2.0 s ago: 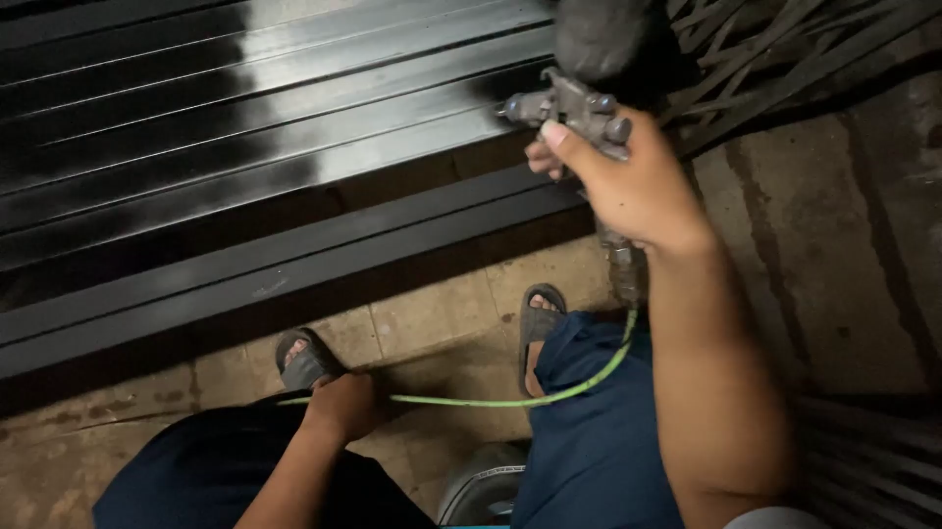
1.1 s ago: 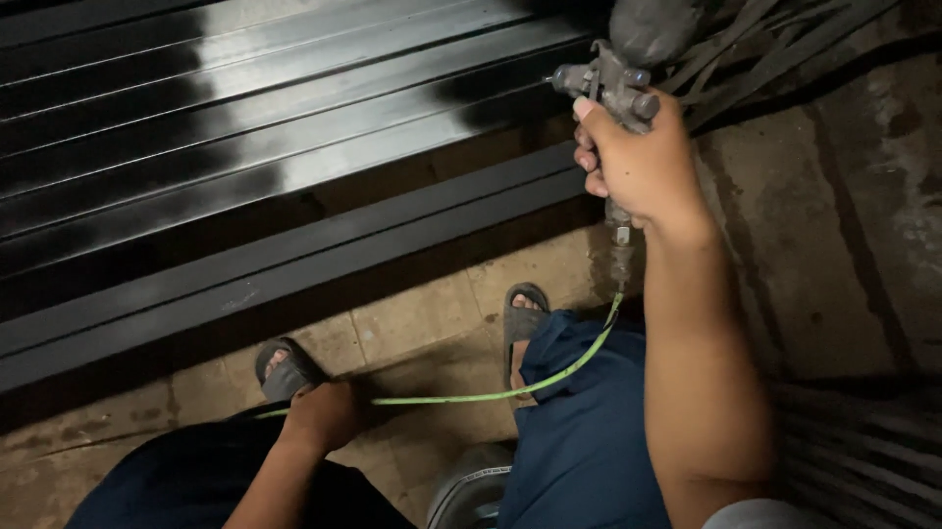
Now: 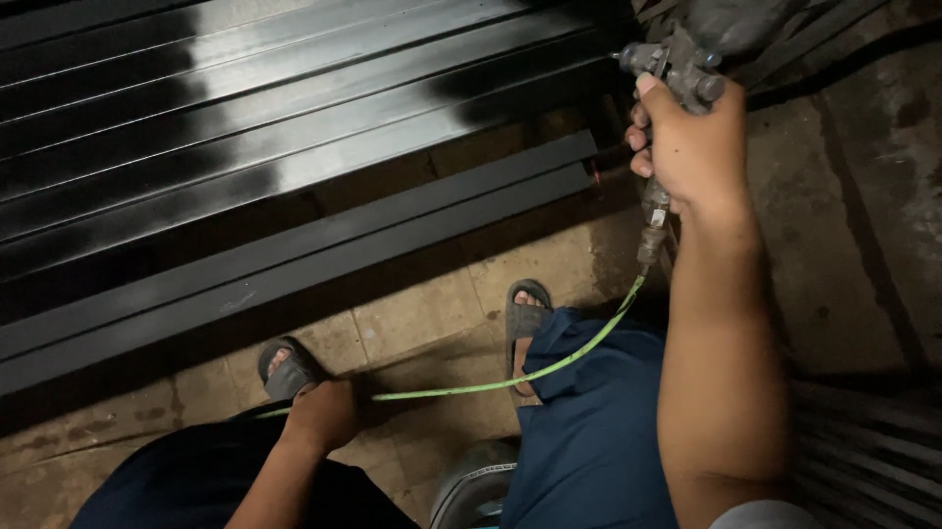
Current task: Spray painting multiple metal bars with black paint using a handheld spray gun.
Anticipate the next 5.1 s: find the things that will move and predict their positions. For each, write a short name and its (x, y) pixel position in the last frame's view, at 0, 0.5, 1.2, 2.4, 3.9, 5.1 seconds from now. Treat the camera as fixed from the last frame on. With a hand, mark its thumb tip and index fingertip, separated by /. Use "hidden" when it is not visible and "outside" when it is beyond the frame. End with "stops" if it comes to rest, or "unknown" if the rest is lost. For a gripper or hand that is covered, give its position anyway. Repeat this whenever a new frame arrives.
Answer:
gray metal spray gun: (683, 76) (694, 73) (712, 21) (599, 17) (708, 6) (583, 37)
green air hose: (515, 382) (516, 374) (540, 383) (554, 409) (546, 380) (528, 401)
left hand: (345, 409)/(351, 413) (350, 408)/(351, 410) (423, 405)/(399, 415) (405, 399)/(409, 404) (409, 403)/(386, 415) (386, 409)/(381, 413)
right hand: (647, 77)/(646, 100) (662, 79)/(677, 76) (660, 37)/(652, 37) (557, 50)/(577, 80) (659, 30)/(683, 33) (543, 72)/(562, 81)

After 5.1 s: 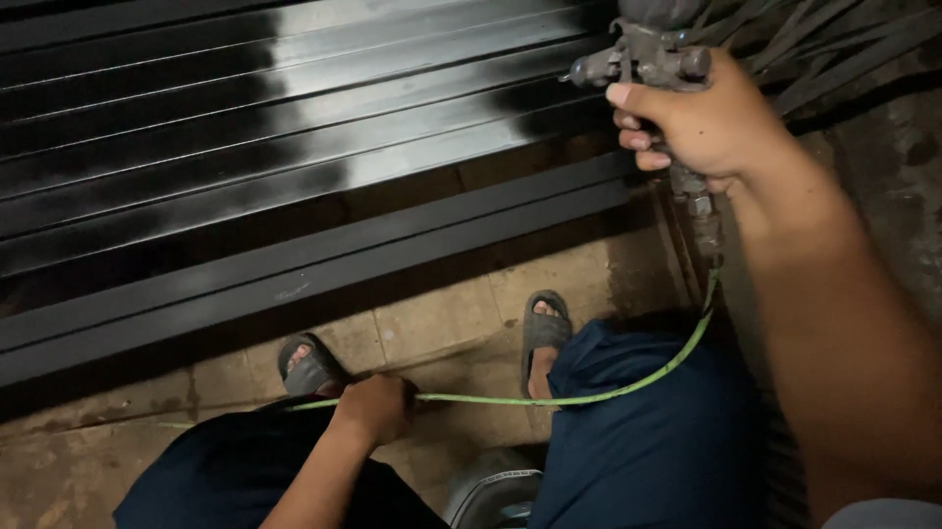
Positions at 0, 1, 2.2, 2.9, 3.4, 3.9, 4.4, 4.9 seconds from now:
gray metal spray gun: (655, 62) (691, 63) (695, 41) (609, 41) (622, 45) (665, 43) (702, 38) (744, 32)
green air hose: (567, 401) (571, 396) (569, 390) (549, 396) (548, 395) (557, 388) (565, 381) (574, 366)
left hand: (413, 407)/(406, 411) (413, 412)/(402, 415) (398, 411)/(403, 404) (422, 408)/(396, 417) (396, 408)/(392, 415) (434, 407)/(393, 425) (413, 404)/(395, 418) (398, 403)/(397, 409)
right hand: (611, 91)/(630, 100) (648, 87)/(670, 99) (654, 64)/(670, 75) (568, 70)/(587, 73) (580, 70)/(600, 84) (623, 64)/(639, 74) (662, 57)/(679, 63) (707, 20)/(735, 17)

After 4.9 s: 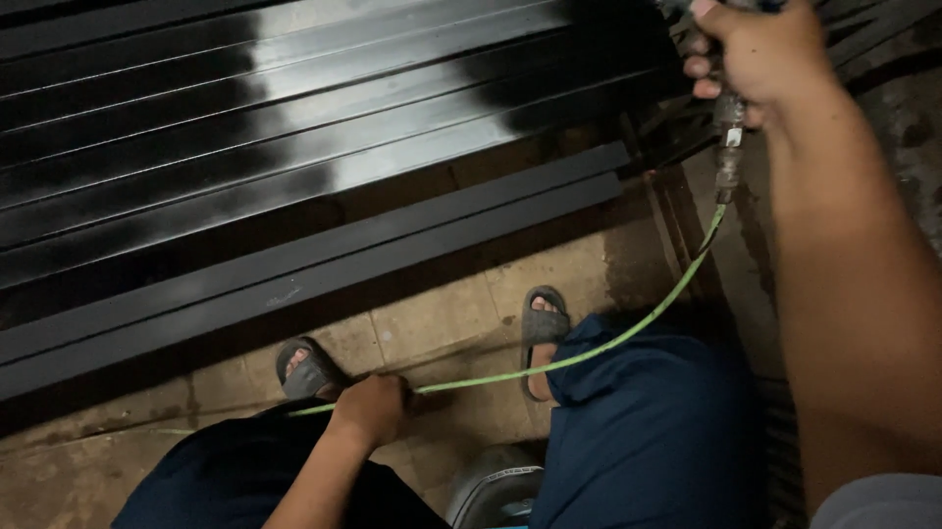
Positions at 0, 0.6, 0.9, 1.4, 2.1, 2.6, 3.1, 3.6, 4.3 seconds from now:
gray metal spray gun: (732, 18) (664, 17) (632, 20) (588, 27) (622, 27) (668, 22) (649, 24) (577, 20) (579, 13)
green air hose: (571, 361) (555, 375) (549, 380) (537, 386) (541, 383) (552, 371) (550, 367) (536, 375) (536, 371)
left hand: (397, 404)/(396, 410) (416, 406)/(395, 416) (402, 408)/(393, 416) (400, 412)/(392, 423) (407, 405)/(391, 424) (404, 409)/(391, 415) (388, 411)/(389, 408) stops
right hand: (695, 7)/(722, 3) (622, 27)/(650, 36) (594, 31)/(614, 33) (549, 42)/(559, 53) (584, 40)/(608, 44) (634, 32)/(658, 28) (610, 17)/(621, 31) (541, 33)/(555, 44) (539, 22)/(544, 22)

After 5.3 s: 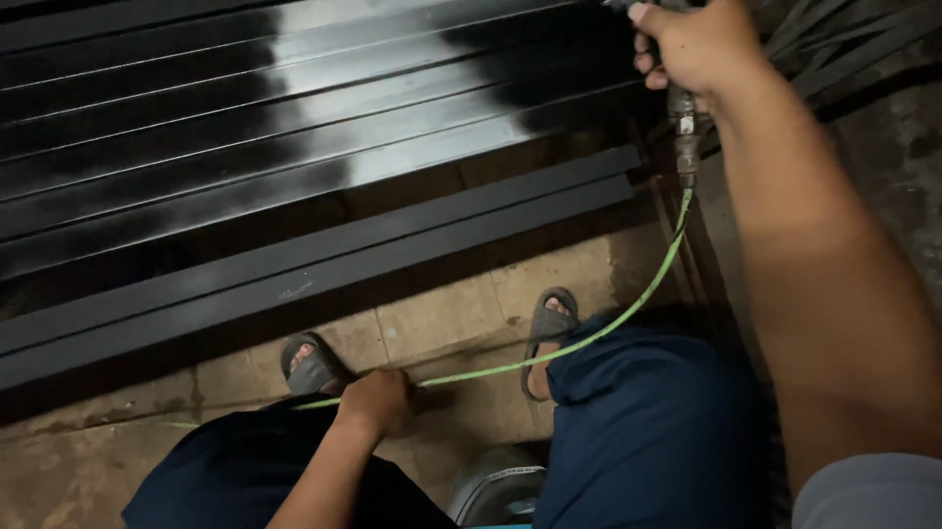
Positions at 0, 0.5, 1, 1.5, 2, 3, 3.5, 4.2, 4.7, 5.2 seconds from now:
gray metal spray gun: (676, 9) (660, 9) (620, 4) (554, 4) (596, 8) (667, 77) (628, 74) (593, 74) (632, 71) (659, 63)
green air hose: (559, 354) (553, 356) (550, 361) (538, 366) (546, 366) (556, 352) (548, 360) (543, 364) (549, 359) (550, 346)
left hand: (409, 403)/(400, 412) (404, 397)/(399, 406) (410, 396)/(403, 400) (404, 398)/(398, 405) (399, 400)/(400, 406) (419, 390)/(401, 404) (395, 405)/(400, 401) (389, 399)/(399, 400) (402, 400)/(400, 396) (403, 397)/(400, 396)
right hand: (638, 9)/(645, 26) outside/(625, 3) outside/(587, 16) outside/(514, 10) outside/(559, 22) outside/(627, 9) outside/(572, 8) outside/(529, 21) outside/(581, 21) outside/(626, 18)

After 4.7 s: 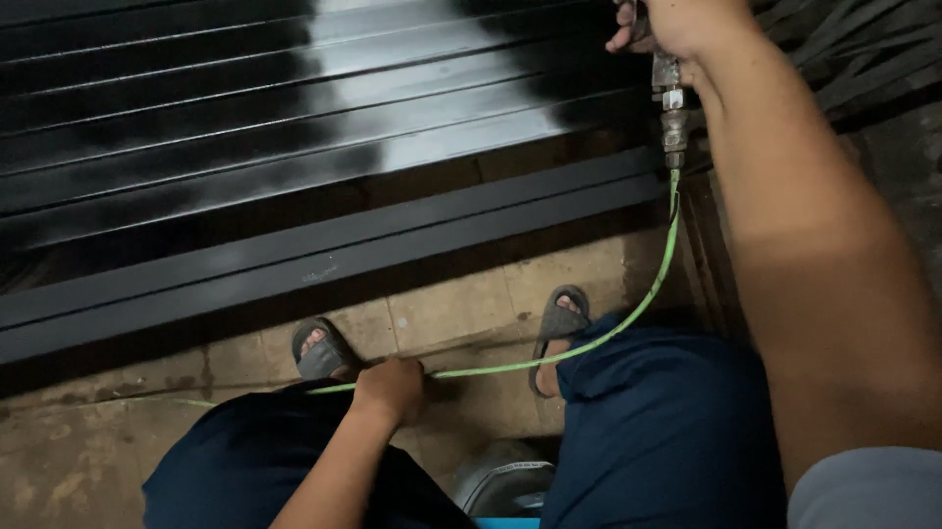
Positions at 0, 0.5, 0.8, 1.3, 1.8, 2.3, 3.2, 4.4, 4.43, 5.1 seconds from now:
gray metal spray gun: (667, 69) (695, 63) (691, 66) (624, 45) (597, 33) (649, 39) (684, 32) (596, 29) (592, 31) (640, 29)
green air hose: (567, 356) (568, 343) (573, 347) (552, 341) (561, 328) (566, 329) (571, 320) (555, 327) stops
left hand: (414, 389)/(412, 386) (416, 386)/(412, 386) (406, 390)/(411, 387) (419, 384)/(413, 388) (433, 343)/(413, 359) (439, 343)/(410, 368) (435, 351)/(408, 371) stops
right hand: outside/(618, 16) outside/(665, 15) outside/(651, 1) outside outside outside outside outside outside outside

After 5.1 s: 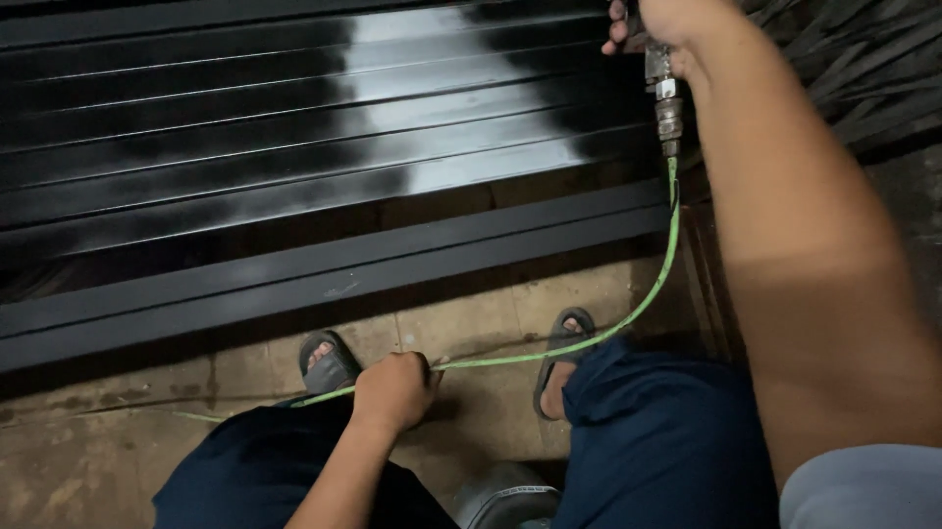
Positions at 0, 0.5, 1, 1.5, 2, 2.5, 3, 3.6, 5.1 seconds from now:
gray metal spray gun: (659, 65) (727, 63) (710, 75) (674, 61) (643, 64) (691, 71) (746, 32) (668, 39) (396, 91)
green air hose: (575, 348) (591, 333) (591, 348) (585, 349) (581, 351) (594, 352) (605, 360) (578, 391) (485, 423)
left hand: (445, 367)/(417, 389) (443, 371)/(418, 387) (445, 369)/(417, 392) (438, 377)/(423, 386) (445, 371)/(420, 390) (444, 373)/(421, 388) (444, 375)/(421, 390) (437, 386)/(414, 392) (422, 411)/(408, 404)
right hand: outside/(610, 14) outside/(690, 15) outside/(663, 28) outside/(618, 22) outside/(582, 23) outside/(631, 20) (717, 4)/(724, 21) (619, 47)/(632, 66) (362, 101)/(379, 127)

